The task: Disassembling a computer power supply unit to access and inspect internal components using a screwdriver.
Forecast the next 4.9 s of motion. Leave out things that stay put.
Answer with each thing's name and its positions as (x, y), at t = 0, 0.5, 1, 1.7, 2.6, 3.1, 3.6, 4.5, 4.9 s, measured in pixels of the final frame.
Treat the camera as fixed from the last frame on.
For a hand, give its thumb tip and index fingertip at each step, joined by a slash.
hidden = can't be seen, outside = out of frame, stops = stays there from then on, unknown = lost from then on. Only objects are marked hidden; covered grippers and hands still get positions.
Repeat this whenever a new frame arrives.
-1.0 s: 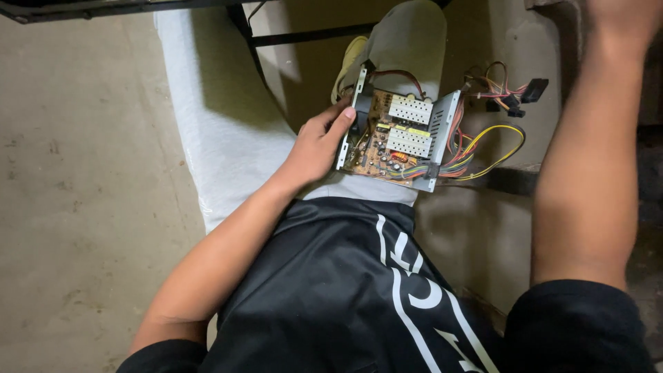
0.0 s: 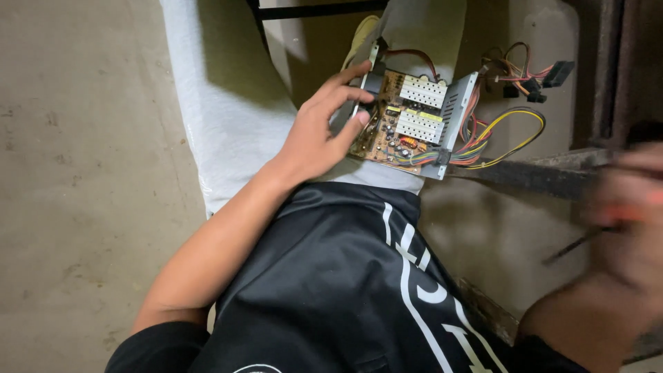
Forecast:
black and orange screwdriver: (613, 223) (455, 179) (429, 191) (425, 191) (423, 192) (424, 190) (425, 191) (422, 187) (407, 190)
left hand: (366, 122)/(371, 107) (378, 157)/(373, 134) (378, 148)/(376, 145) (395, 139)/(397, 145) (394, 144)/(393, 148) (395, 154)/(400, 143) (389, 150)/(389, 139) (344, 143)/(343, 117) (342, 153)/(351, 130)
right hand: (562, 180)/(594, 157) (424, 183)/(446, 158) (415, 174)/(417, 157) (413, 165)/(409, 161) (415, 164)/(408, 163) (416, 164)/(414, 163) (418, 163)/(412, 162) (414, 158)/(407, 159) (402, 163)/(392, 157)

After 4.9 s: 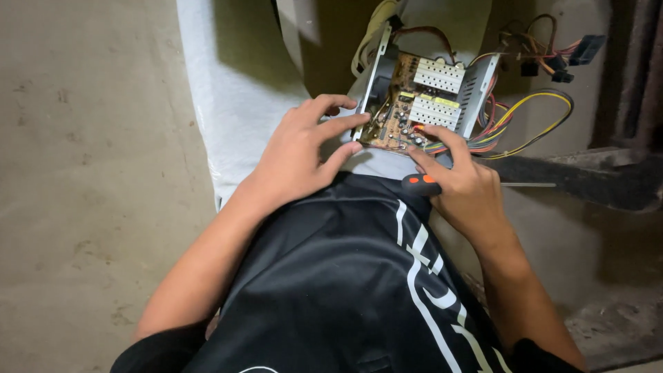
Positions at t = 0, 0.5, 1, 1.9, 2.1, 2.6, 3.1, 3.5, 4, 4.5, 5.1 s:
open power supply unit with circuit board and wires: (426, 100) (422, 104) (424, 102) (429, 105) (428, 105) (423, 108) (422, 110) (421, 109) (419, 107) stops
black and orange screwdriver: (424, 184) (422, 182) (468, 179) (506, 182) (509, 179) (514, 170) (494, 179) (495, 175) (486, 178) (477, 177) (477, 181)
left hand: (356, 143)/(367, 119) (355, 144)/(364, 122) (357, 136)/(368, 116) (364, 118)/(354, 80) (367, 116)/(368, 87) (359, 115)/(363, 88) (369, 122)/(367, 82) (404, 147)/(403, 152) (409, 138)/(406, 143) (406, 144)/(403, 144) (407, 152)/(403, 148)
right hand: (419, 156)/(409, 148) (416, 160)/(409, 152) (434, 164)/(460, 135) (483, 163)/(489, 157) (486, 154)/(490, 155) (487, 153)/(505, 153) (452, 174)/(494, 150) (450, 166)/(493, 150) (443, 172)/(486, 151) (427, 173)/(458, 148) (438, 170)/(459, 156)

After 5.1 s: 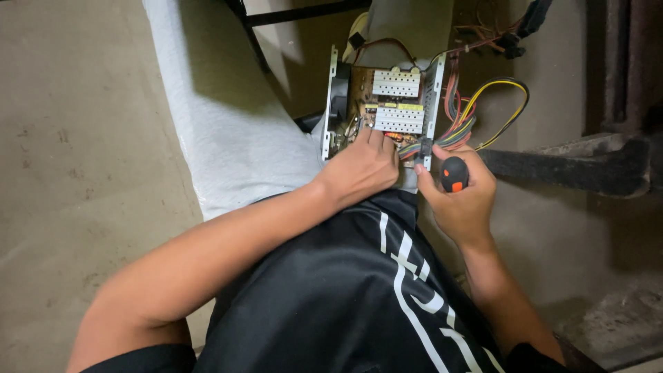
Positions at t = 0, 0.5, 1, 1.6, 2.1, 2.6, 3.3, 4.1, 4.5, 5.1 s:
left hand: (384, 154)/(381, 150) (388, 161)/(382, 162) (387, 161)/(383, 161) (386, 156)/(385, 157) (384, 155)/(381, 157) (384, 158)/(382, 154) (383, 159)/(380, 159) (386, 156)/(383, 155) (382, 159)/(380, 159) (372, 161)/(371, 162)

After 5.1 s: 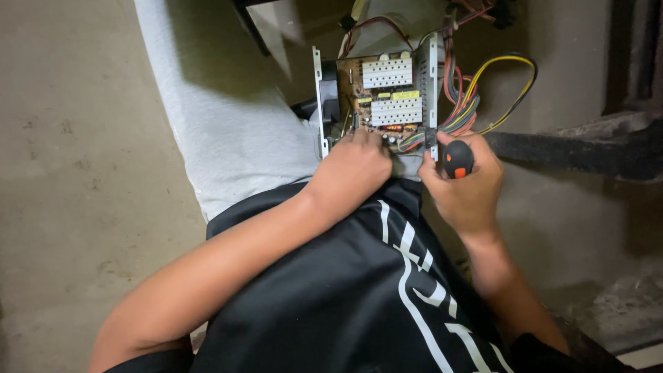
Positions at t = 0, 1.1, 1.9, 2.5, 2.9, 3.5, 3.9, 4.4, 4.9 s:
left hand: (372, 151)/(371, 152) (377, 148)/(378, 150) (387, 148)/(382, 146) stops

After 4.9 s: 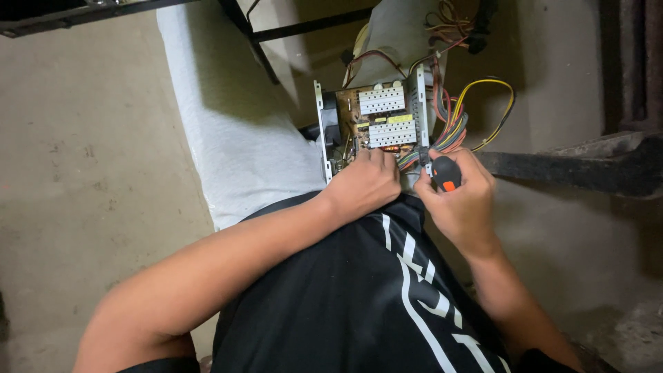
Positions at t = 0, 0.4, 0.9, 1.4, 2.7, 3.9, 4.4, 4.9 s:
black and orange screwdriver: (446, 174) (447, 173) (447, 174) (449, 173) (461, 182) (454, 194) stops
left hand: (386, 167)/(381, 165) (383, 165)/(379, 166) (381, 165)/(378, 168) (374, 167)/(377, 168) (321, 203)/(330, 187) (326, 196)/(328, 175) (324, 198)/(332, 158) (329, 205)/(330, 166)
right hand: (424, 170)/(431, 157) (425, 169)/(431, 156) (425, 169)/(432, 156) (424, 172)/(434, 158) (427, 176)/(444, 159) (413, 183)/(434, 167) stops

